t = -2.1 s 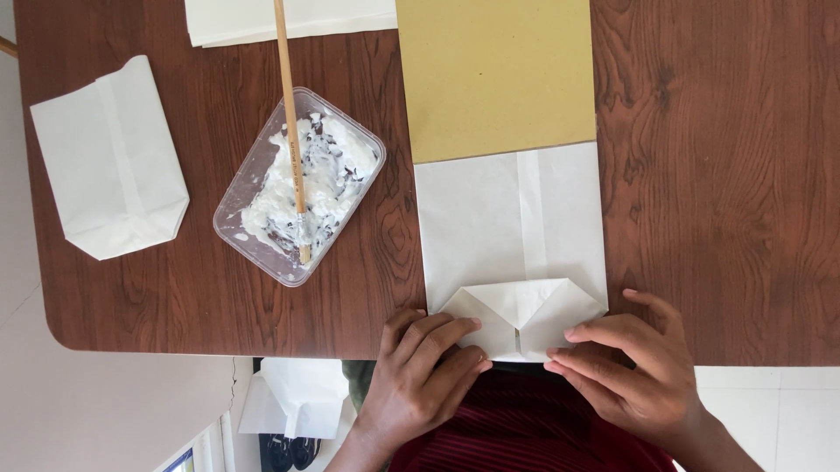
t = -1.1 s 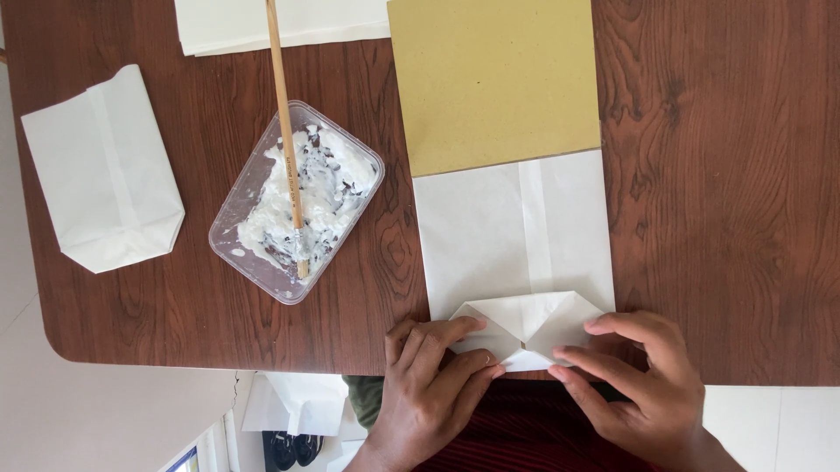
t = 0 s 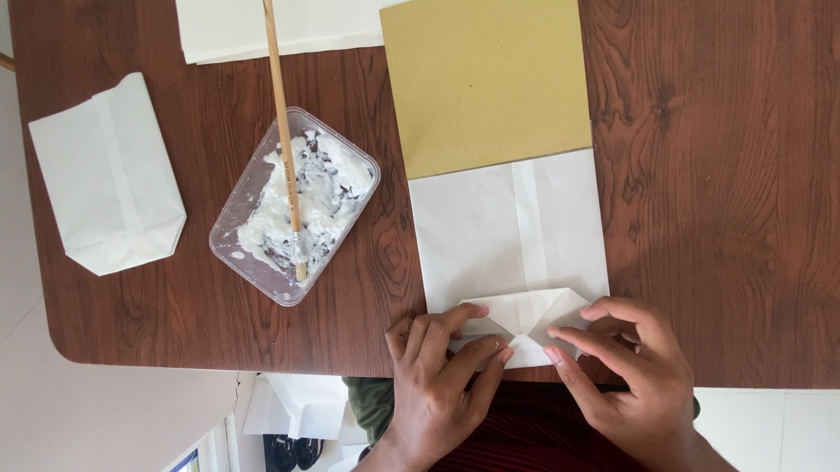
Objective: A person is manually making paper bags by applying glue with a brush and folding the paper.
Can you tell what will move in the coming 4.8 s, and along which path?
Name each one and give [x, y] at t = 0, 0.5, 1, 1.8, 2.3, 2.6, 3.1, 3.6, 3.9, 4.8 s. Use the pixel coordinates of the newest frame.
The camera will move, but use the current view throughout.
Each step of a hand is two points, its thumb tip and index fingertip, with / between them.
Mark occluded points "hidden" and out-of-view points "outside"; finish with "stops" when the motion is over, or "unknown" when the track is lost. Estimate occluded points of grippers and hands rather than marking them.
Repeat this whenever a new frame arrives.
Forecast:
left hand: [504, 343]/[498, 346] [512, 334]/[504, 333] [522, 323]/[509, 324] [519, 317]/[504, 326] [524, 319]/[508, 317] [521, 314]/[507, 312] [512, 313]/[505, 314] [515, 313]/[507, 310] [515, 313]/[510, 308] [517, 313]/[505, 295]
right hand: [549, 346]/[553, 332] [538, 335]/[544, 334] [546, 323]/[555, 332] [546, 319]/[557, 334] [545, 317]/[555, 329] [541, 319]/[554, 328] [535, 315]/[582, 303] [571, 347]/[593, 282] [542, 322]/[580, 266] [574, 349]/[607, 254]

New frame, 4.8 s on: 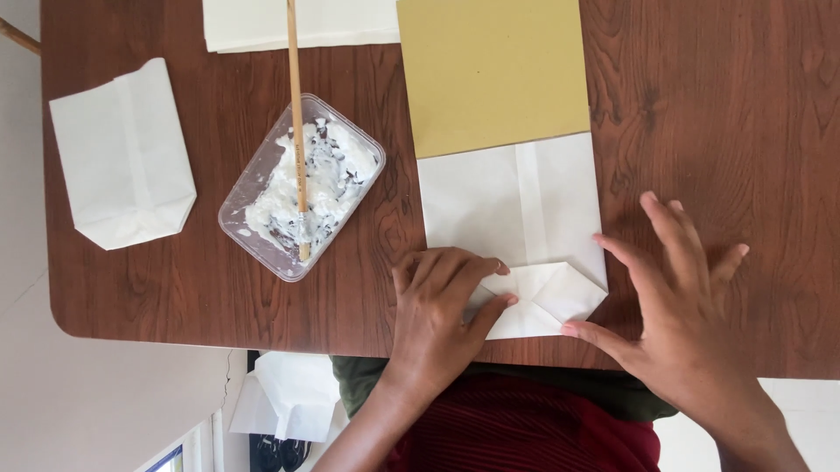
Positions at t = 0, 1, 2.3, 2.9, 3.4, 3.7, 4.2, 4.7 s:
white paper bag: [511, 236] [511, 229] [510, 238] [516, 246] [518, 292] [544, 314] [539, 305] [548, 269]
yellow cardboard template: [496, 76] [500, 76] [492, 73] [494, 79] [489, 125] [514, 145] [482, 128] [506, 33]
left hand: [512, 295]/[501, 277] [501, 300]/[504, 262] [492, 334]/[496, 267] [502, 378]/[496, 332] [493, 380]/[497, 382] [511, 418]/[513, 426] [398, 321]/[383, 244] [449, 211]/[436, 152]
right hand: [565, 334]/[597, 243] [489, 334]/[496, 203] [520, 300]/[528, 259] [551, 354]/[550, 349] [561, 447]/outside [540, 403]/[563, 429] [565, 411]/[579, 347] [573, 391]/[558, 352]

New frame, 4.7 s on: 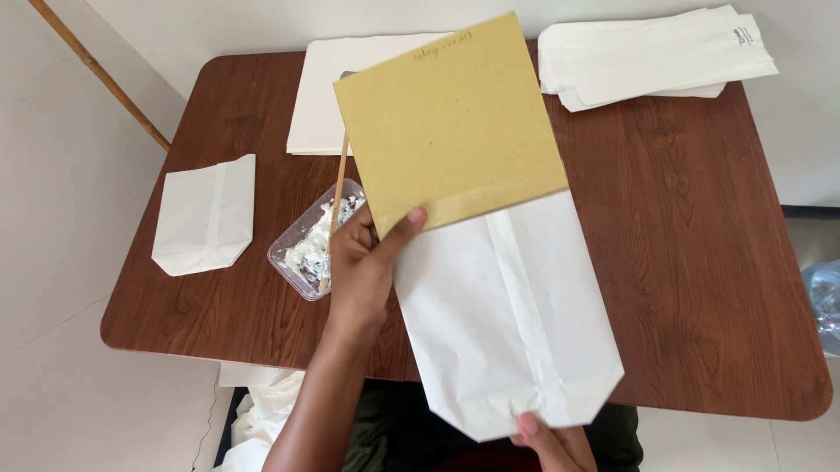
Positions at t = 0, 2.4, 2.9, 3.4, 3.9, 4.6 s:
white paper bag: [505, 315] [151, 202] [202, 205] [197, 206] stops
yellow cardboard template: [453, 138] [547, 256] stops
left hand: [421, 214]/[418, 194] [122, 255]/[117, 288] [163, 253]/[147, 276] [158, 256]/[137, 244] [156, 246]/[136, 232] [305, 142]/[292, 152]

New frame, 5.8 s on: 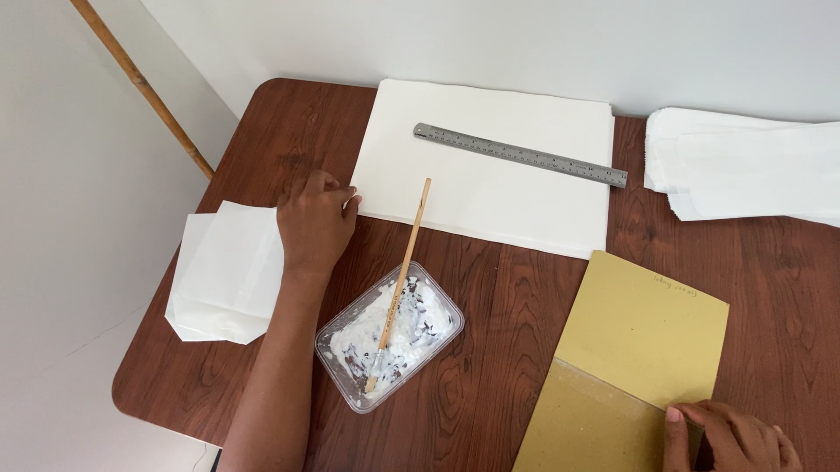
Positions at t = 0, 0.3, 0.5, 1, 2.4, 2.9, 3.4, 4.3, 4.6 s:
thin white paper sheet: [486, 170] [486, 170] [488, 170] [486, 173] [490, 171] [491, 169] [465, 176] [460, 181] [424, 194]
steel ruler: [520, 155] [520, 155] [520, 155] [520, 155] [520, 155] [520, 155] [531, 153] [502, 143] [493, 150]
left hand: [352, 200]/[351, 196] [357, 202]/[351, 198] [354, 197]/[350, 192] [365, 205]/[346, 193] [406, 215]/[363, 146] [376, 189]/[373, 181] [423, 59]/[417, 66] [364, 13]/outside [346, 170]/[305, 125]
right hand: [676, 406]/[682, 402] [674, 406]/[681, 406] [673, 411]/[684, 413] [672, 417]/[679, 421] [672, 415]/[675, 416] [671, 407]/[676, 410] [661, 413]/[668, 413] [687, 423]/[702, 412] [616, 286]/[607, 271]

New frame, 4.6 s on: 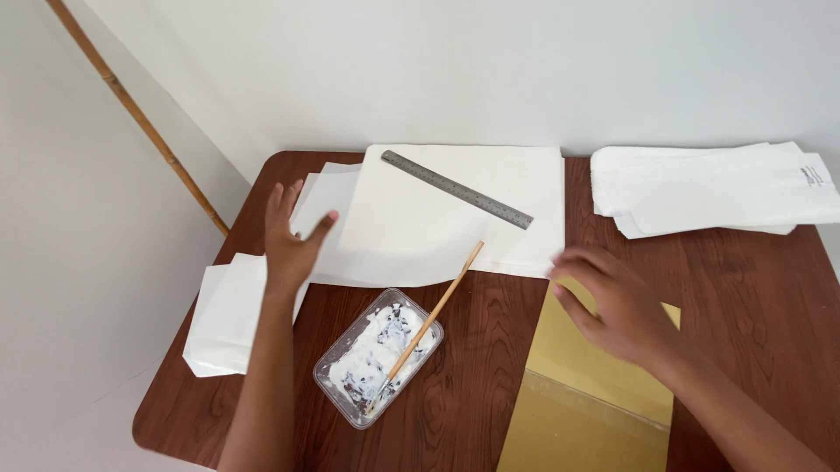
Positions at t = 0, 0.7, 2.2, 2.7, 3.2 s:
thin white paper sheet: [400, 229] [397, 230] outside outside outside
left hand: [333, 214]/[300, 181] [323, 272]/[334, 257] outside outside outside
right hand: [558, 289]/[551, 279] [518, 252]/[513, 222] [637, 436]/[606, 369] outside outside

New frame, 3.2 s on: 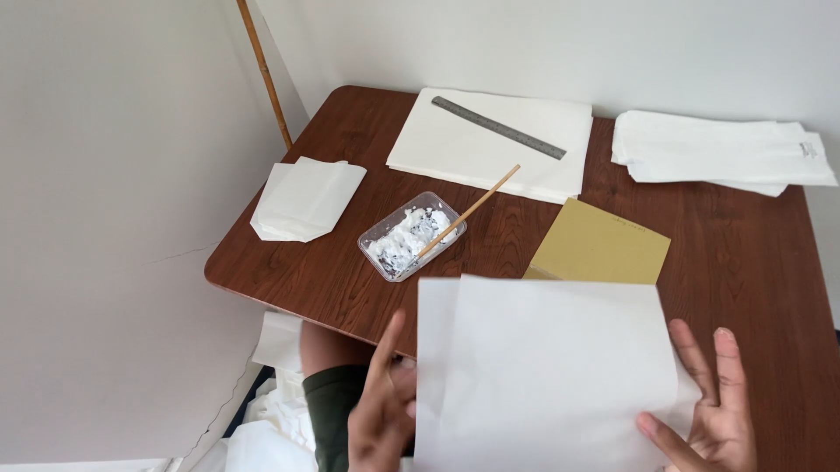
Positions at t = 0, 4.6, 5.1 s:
yellow cardboard template: [600, 249] [782, 373] hidden
thin white paper sheet: [545, 378] [492, 314] [565, 319]
thin white paper sheet: [564, 374] [570, 144] [570, 144]
left hand: [414, 396]/[405, 327] [459, 358]/[406, 311] [433, 409]/[444, 390]
right hand: [642, 424]/[722, 332] [800, 393]/outside unknown

